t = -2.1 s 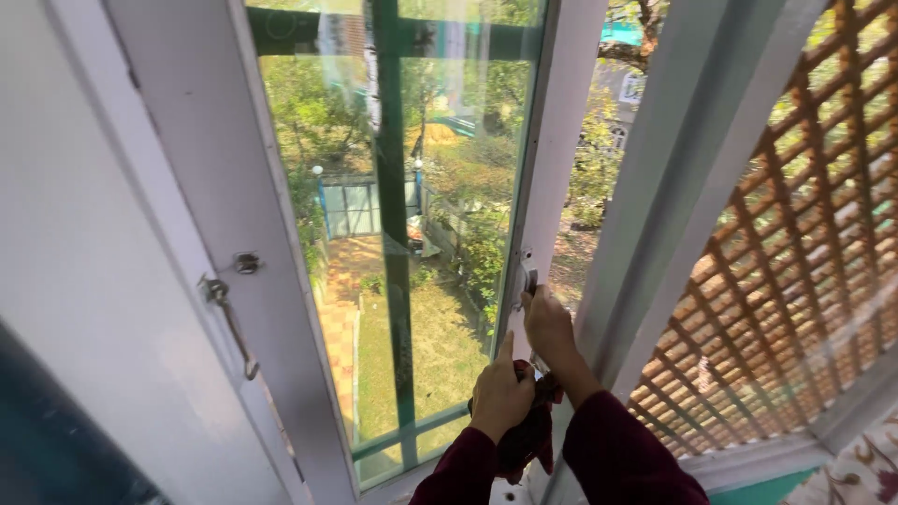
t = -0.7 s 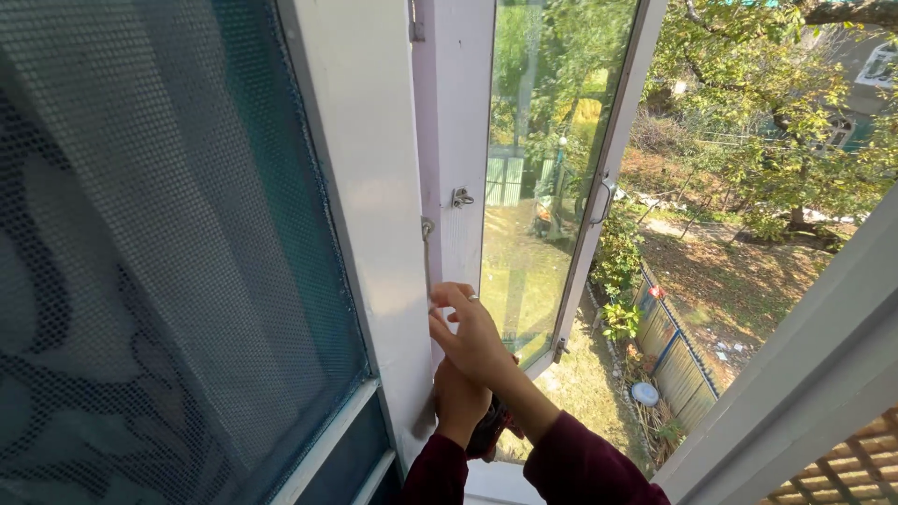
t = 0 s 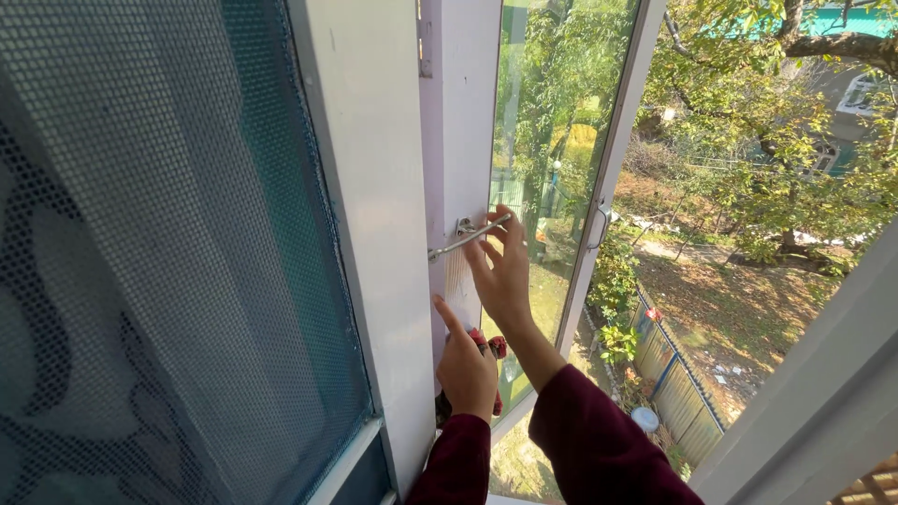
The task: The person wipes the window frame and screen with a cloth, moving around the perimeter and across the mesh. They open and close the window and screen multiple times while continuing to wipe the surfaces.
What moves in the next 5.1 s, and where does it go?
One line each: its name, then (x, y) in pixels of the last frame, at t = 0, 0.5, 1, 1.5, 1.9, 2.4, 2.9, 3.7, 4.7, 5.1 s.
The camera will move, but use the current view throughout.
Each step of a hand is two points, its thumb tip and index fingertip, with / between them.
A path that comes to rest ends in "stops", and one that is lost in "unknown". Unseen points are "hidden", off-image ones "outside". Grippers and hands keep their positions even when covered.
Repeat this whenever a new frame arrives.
dark cloth with red trim: (488, 362) (456, 395) (501, 373) (505, 361) (506, 362) (511, 359) (513, 367) outside hidden hidden
white-framed glass window sash: (550, 189) (531, 180) (500, 158) (478, 146) (484, 142) (472, 139) (472, 139) (472, 139) hidden hidden
metal window stay hook: (470, 236) (469, 231) (460, 228) (462, 228) (464, 223) (464, 219) (461, 221) (503, 289) hidden hidden
left hand: (481, 342)/(433, 301) (482, 336)/(435, 300) (501, 298)/(451, 246) (502, 301)/(457, 241) (498, 309)/(458, 251) (504, 304)/(459, 244) (502, 320)/(458, 261) outside unknown
right hand: (468, 238)/(496, 205) (469, 224)/(488, 196) (469, 217)/(476, 199) (477, 226)/(476, 200) (470, 219)/(468, 205) (471, 214)/(468, 200) (472, 214)/(471, 207) outside unknown

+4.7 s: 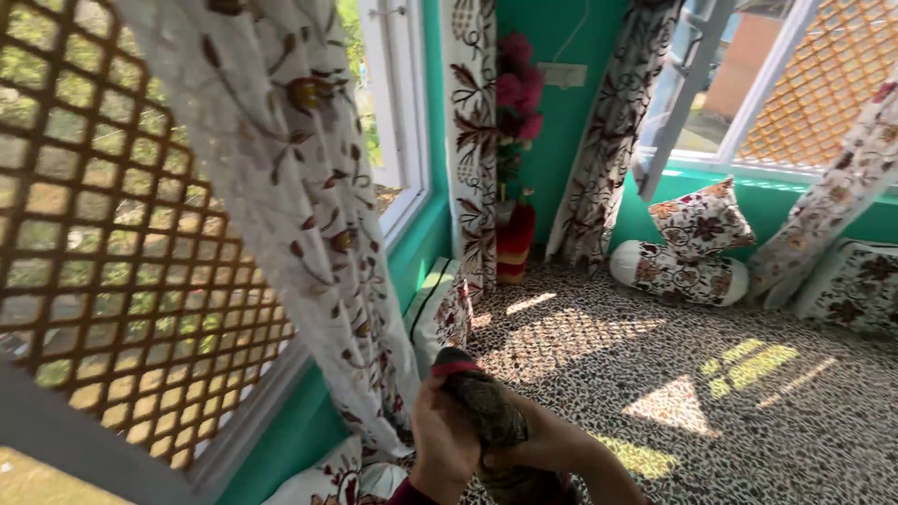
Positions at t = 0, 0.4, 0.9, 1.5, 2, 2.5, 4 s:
dark cloth with red trim: (494, 421) (511, 346) (569, 221) (632, 157) (652, 109) hidden (682, 71)
framed blue mesh screen: (683, 84) (683, 84) (683, 84) (683, 84) (726, 39) (684, 57) (569, 36)
left hand: (437, 379)/(463, 369) (482, 303)/(495, 297) (583, 235)/(575, 203) (631, 132)/(634, 134) (673, 88)/(670, 78) (712, 88)/(709, 77) (690, 45)/(673, 36)
right hand: (489, 460)/(476, 386) (534, 323)/(521, 293) (578, 212)/(570, 217) (652, 138)/(647, 135) (692, 90)/(710, 97) (692, 103)/(680, 106) outside/(679, 7)

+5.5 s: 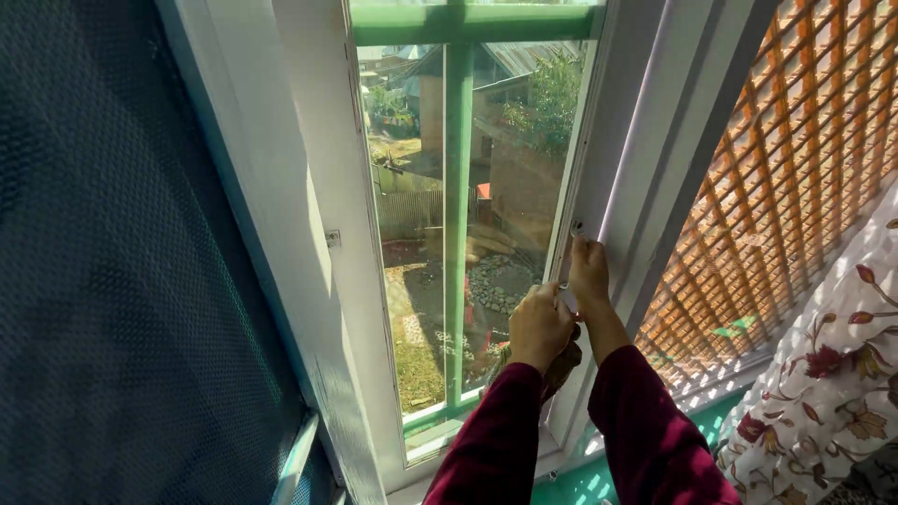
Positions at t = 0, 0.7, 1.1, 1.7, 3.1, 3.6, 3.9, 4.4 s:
dark cloth with red trim: (561, 368) (595, 366) (598, 354) (598, 342) (502, 498) (517, 464) (527, 439) (650, 256)
white-framed glass window sash: (463, 217) (450, 235) (458, 249) (467, 239) (408, 279) (562, 130) stops
left hand: (561, 299)/(559, 285) (584, 298)/(567, 278) (580, 295)/(562, 286) (580, 289)/(566, 281) (539, 469)/(537, 439) (543, 460)/(542, 452) (561, 391)/(560, 383) (645, 171)/(650, 157)
right hand: (579, 238)/(576, 248) (574, 246)/(566, 264) (570, 248)/(566, 269) (572, 243)/(567, 263) (535, 454)/(538, 449) (537, 442)/(539, 439) (559, 391)/(550, 395) (635, 171)/(612, 169)

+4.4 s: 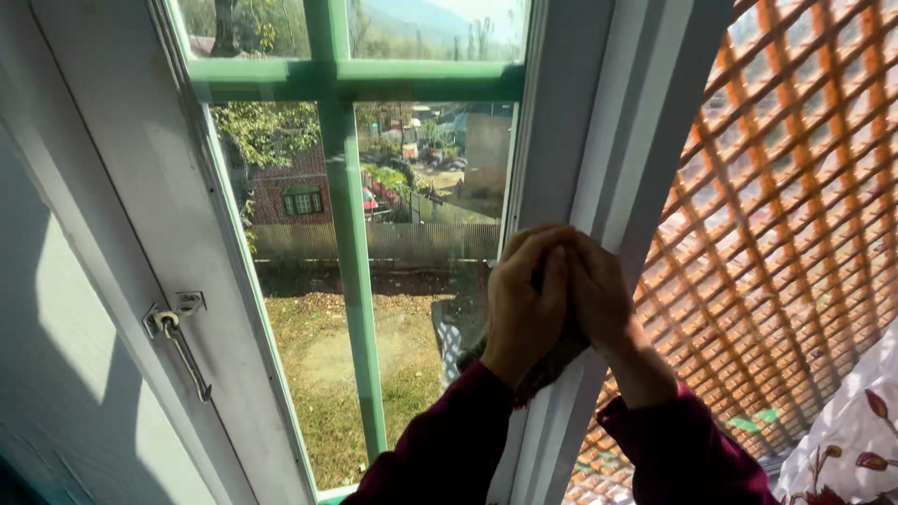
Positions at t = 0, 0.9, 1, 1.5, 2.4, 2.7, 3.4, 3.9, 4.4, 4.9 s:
dark cloth with red trim: (554, 358) (462, 95) (457, 96) (461, 94) (442, 155) (426, 390) hidden outside outside (546, 479)
framed blue mesh screen: outside outside outside outside outside outside outside (234, 476) (411, 356) (369, 255)
left hand: (555, 254)/(565, 237) outside outside outside (582, 7)/outside (415, 252)/(396, 235) unknown
right hand: (565, 248)/(543, 243) outside outside outside outside (414, 246)/(402, 225) unknown

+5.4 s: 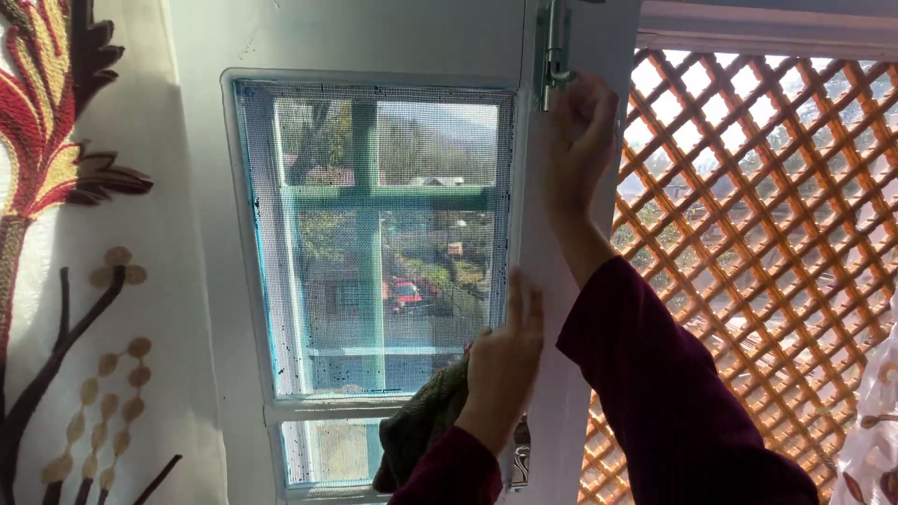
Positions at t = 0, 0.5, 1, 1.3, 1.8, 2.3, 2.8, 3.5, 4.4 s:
dark cloth with red trim: (421, 421) (432, 409) (411, 420) outside outside outside outside outside hidden
framed blue mesh screen: (386, 309) (387, 304) (381, 308) (381, 442) (381, 442) (381, 442) (381, 442) (381, 442) hidden
left hand: (517, 335)/(528, 282) (520, 346)/(532, 288) (508, 359)/(512, 302) (485, 495)/(489, 480) outside outside outside outside outside
right hand: (559, 92)/(578, 79) (560, 54)/(568, 55) (583, 82)/(579, 100) (532, 401)/(528, 408) outside outside outside outside outside

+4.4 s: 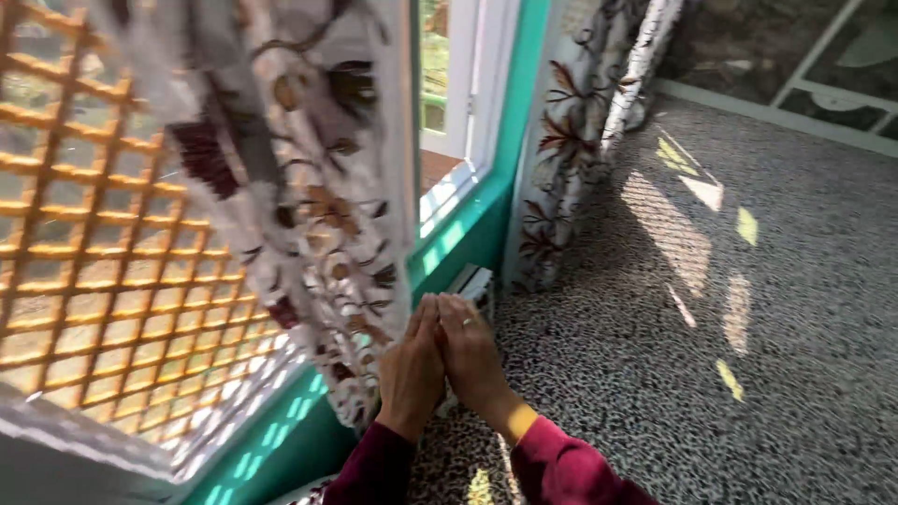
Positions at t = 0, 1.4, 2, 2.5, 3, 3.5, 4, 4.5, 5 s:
dark cloth with red trim: hidden (539, 92) (508, 4) (495, 12) (472, 17) (466, 12) (462, 6) (454, 4) (468, 8)
white-framed glass window sash: (442, 77) (442, 77) (442, 77) outside outside outside outside outside outside
left hand: (436, 336)/(430, 299) (520, 41)/(511, 24) outside outside outside outside outside outside outside
right hand: (438, 332)/(441, 300) (516, 32)/(514, 28) outside outside outside outside outside outside outside

